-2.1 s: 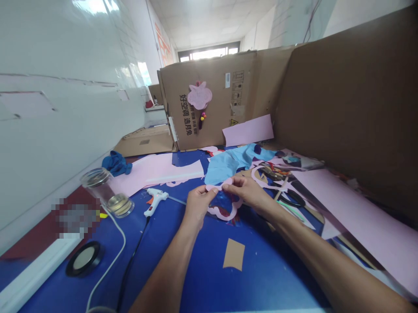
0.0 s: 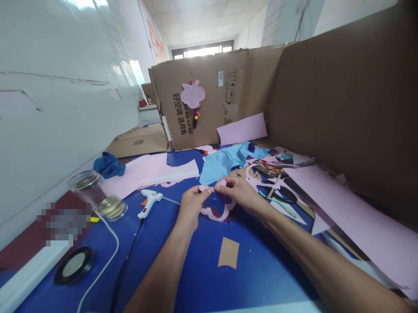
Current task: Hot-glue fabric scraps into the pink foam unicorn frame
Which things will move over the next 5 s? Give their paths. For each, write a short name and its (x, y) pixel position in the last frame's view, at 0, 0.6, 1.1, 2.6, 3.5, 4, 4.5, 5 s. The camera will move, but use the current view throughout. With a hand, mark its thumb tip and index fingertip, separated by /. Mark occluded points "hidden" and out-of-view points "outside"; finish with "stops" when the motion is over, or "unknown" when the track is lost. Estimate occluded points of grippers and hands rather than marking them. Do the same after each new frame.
pink foam frame with blue fabric center: (217, 202) (215, 202) (217, 199) (222, 191) (222, 191) (222, 192) stops
left hand: (215, 188)/(212, 191) (213, 187)/(210, 190) (209, 182)/(211, 190) (219, 193)/(215, 193) (219, 193)/(217, 194) (222, 195)/(217, 194) (218, 190)/(214, 192) (217, 189)/(214, 192)
right hand: (213, 189)/(218, 192) (214, 185)/(218, 191) (215, 184)/(223, 191) (222, 176)/(228, 184) (223, 176)/(229, 184) (222, 177)/(228, 185) (220, 180)/(229, 188) (220, 181)/(228, 189)

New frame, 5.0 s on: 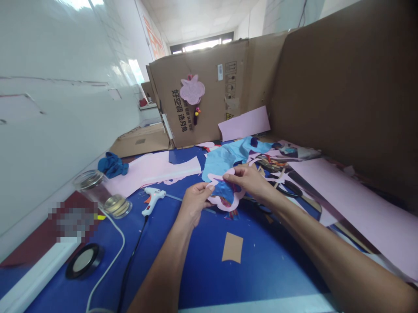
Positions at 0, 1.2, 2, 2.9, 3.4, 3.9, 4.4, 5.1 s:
pink foam frame with blue fabric center: (225, 190) (221, 197) (220, 198) (208, 189) (208, 189) (215, 193) (217, 195) (219, 196)
left hand: (219, 185)/(216, 188) (216, 184)/(215, 187) (220, 186)/(218, 188) (205, 178)/(202, 182) (205, 179)/(202, 182) (213, 182)/(211, 183) (216, 184)/(214, 184) (218, 185)/(216, 186)
right hand: (222, 176)/(230, 184) (216, 182)/(225, 188) (215, 184)/(225, 190) (215, 190)/(222, 193) (215, 186)/(222, 191) (217, 181)/(222, 187) stops

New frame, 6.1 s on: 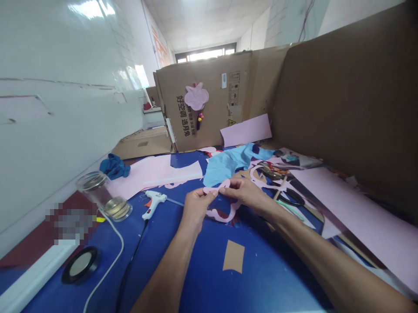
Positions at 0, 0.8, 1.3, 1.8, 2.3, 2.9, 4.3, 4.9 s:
left hand: (220, 190)/(218, 193) (220, 191)/(218, 192) (220, 191)/(218, 192) (221, 191)/(219, 192) (216, 183)/(217, 192) (212, 181)/(214, 191) (220, 189)/(214, 197) (221, 191)/(218, 190)

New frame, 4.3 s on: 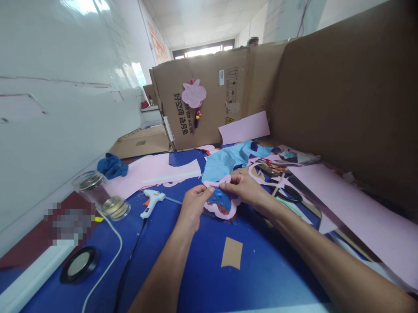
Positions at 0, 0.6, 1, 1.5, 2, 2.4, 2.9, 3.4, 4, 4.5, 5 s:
pink foam frame with blue fabric center: (221, 199) (219, 200) (219, 201) (198, 188) (207, 195) (215, 209) (218, 216) (217, 211) (209, 196) (212, 199) (220, 206)
left hand: (217, 187)/(212, 195) (219, 189)/(216, 187) (218, 188)/(216, 189) (197, 178)/(193, 180) (205, 184)/(202, 186) (217, 196)/(213, 197) (221, 202)/(218, 203) (219, 199)/(215, 199) (208, 185)/(204, 188) (210, 187)/(207, 190) (221, 193)/(217, 196)
right hand: (218, 186)/(222, 189) (216, 188)/(219, 190) (215, 189)/(219, 191) (218, 181)/(221, 185) (220, 177)/(221, 182) (219, 183)/(220, 185) (221, 191)/(221, 187) (222, 183)/(226, 186) (216, 186)/(223, 192) (217, 188)/(218, 186) (218, 193)/(218, 191)

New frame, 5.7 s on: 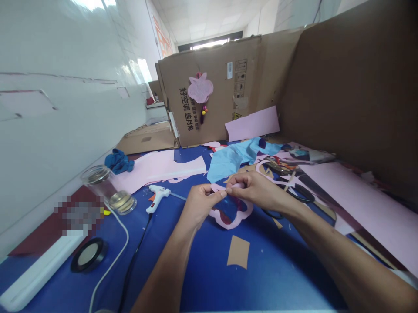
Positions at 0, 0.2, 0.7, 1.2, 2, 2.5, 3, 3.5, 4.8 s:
pink foam frame with blue fabric center: (230, 207) (230, 206) (230, 203) (228, 206) (227, 219) (229, 212) (193, 237) (198, 236) (205, 246)
left hand: (230, 191)/(227, 193) (225, 188)/(224, 194) (225, 189)/(222, 194) (225, 189)/(219, 195) (228, 199)/(221, 206) (214, 183)/(213, 184) (173, 252)/(184, 237) (198, 254)/(210, 239) (198, 235)/(202, 218)
right hand: (226, 191)/(232, 196) (225, 191)/(232, 196) (227, 187)/(232, 192) (224, 190)/(230, 194) (227, 205)/(233, 206) (231, 204)/(242, 204) (194, 226)/(206, 226) (208, 224)/(208, 227) (207, 228)/(212, 230)

